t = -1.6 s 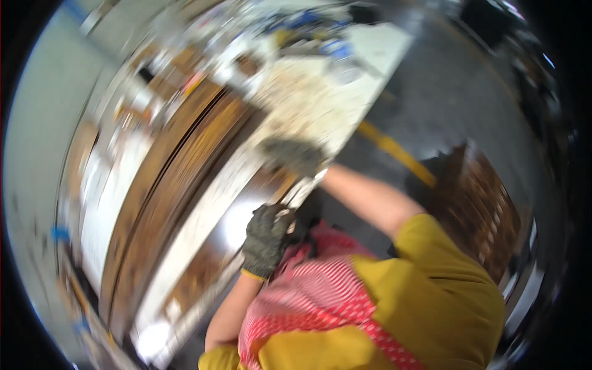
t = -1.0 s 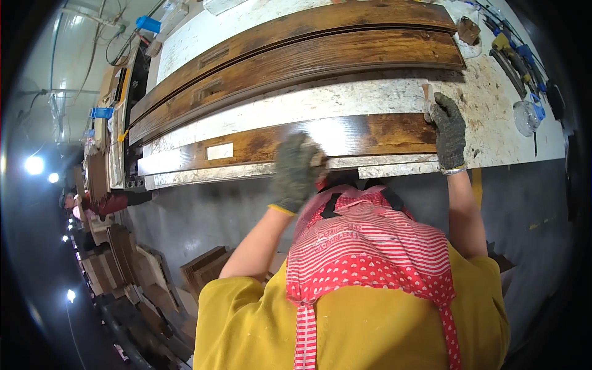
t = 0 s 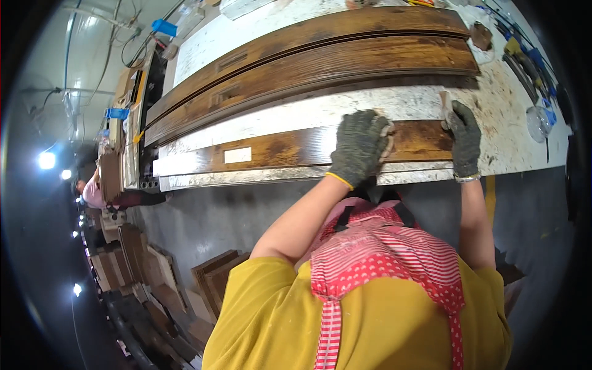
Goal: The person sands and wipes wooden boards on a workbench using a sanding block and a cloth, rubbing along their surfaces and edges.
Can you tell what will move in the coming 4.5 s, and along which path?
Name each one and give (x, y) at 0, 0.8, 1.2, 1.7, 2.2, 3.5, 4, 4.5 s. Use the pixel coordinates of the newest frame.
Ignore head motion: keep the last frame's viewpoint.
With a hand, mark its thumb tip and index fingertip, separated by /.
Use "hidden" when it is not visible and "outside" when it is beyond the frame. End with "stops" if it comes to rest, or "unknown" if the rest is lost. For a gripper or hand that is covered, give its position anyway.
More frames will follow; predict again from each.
stained wiping cloth: (385, 139) (245, 173) (303, 150) (214, 158) (222, 146) (193, 152) (164, 159) (175, 165)
small sanding block: (446, 106) (446, 103) (365, 99) (411, 97) (412, 96) (350, 104) (358, 103) (361, 101)
left hand: (377, 132)/(374, 121) (238, 166)/(242, 165) (312, 159)/(303, 146) (220, 160)/(215, 155) (222, 144)/(221, 140) (195, 156)/(194, 151) (167, 162)/(164, 158) (178, 171)/(176, 167)
right hand: (450, 116)/(450, 106) (452, 111)/(452, 100) (368, 107)/(371, 95) (410, 103)/(417, 94) (413, 106)/(420, 99) (348, 117)/(358, 107) (358, 117)/(366, 107) (360, 113)/(369, 103)

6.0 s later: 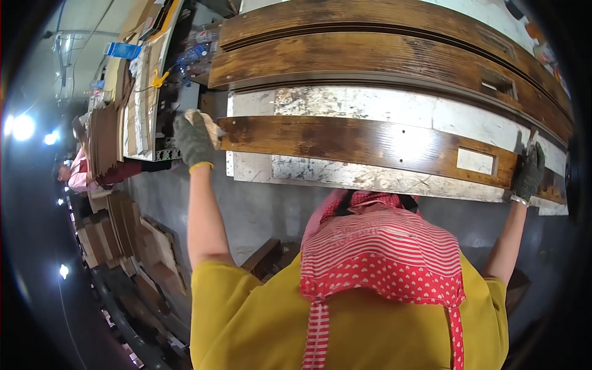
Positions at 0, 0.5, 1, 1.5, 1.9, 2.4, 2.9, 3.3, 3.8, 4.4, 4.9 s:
long stained wooden board with rectangular cutout: (426, 151) (426, 151) (426, 151) (470, 148) (484, 144) (483, 142) (473, 145) (468, 144) (475, 148) stops
stained wiping cloth: (207, 127) (404, 138) (324, 138) (456, 144) (449, 146) (428, 171) (424, 171) (432, 167) hidden hidden hidden
small sanding block: (531, 139) (528, 138) (538, 163) (550, 182) (534, 205) (539, 199) (541, 208) (562, 223) (564, 184) (561, 215) (544, 207)
left hand: (198, 118)/(195, 116) (410, 164)/(416, 144) (332, 133)/(326, 133) (466, 143)/(463, 122) (455, 136)/(453, 127) (439, 162)/(434, 152) (429, 178)/(443, 118) (431, 179)/(444, 126) (429, 171)/(431, 124) (431, 168)/(433, 123) (424, 166)/(433, 119)
right hand: (528, 152)/(534, 145) (528, 147)/(530, 139) (542, 173)/(542, 162) (552, 193)/(549, 184) (536, 215)/(535, 206) (538, 209)/(538, 199) (541, 221)/(541, 206) (557, 223)/(562, 219) (562, 190)/(566, 177) (558, 222)/(562, 212) (542, 214)/(550, 203)

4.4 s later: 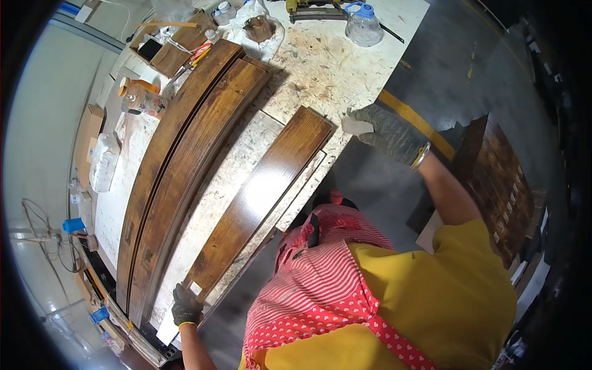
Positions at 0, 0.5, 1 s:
small sanding block: (356, 126) (305, 186) (276, 221)
right hand: (360, 140)/(353, 121) (316, 191)/(309, 167) (288, 223)/(279, 207)

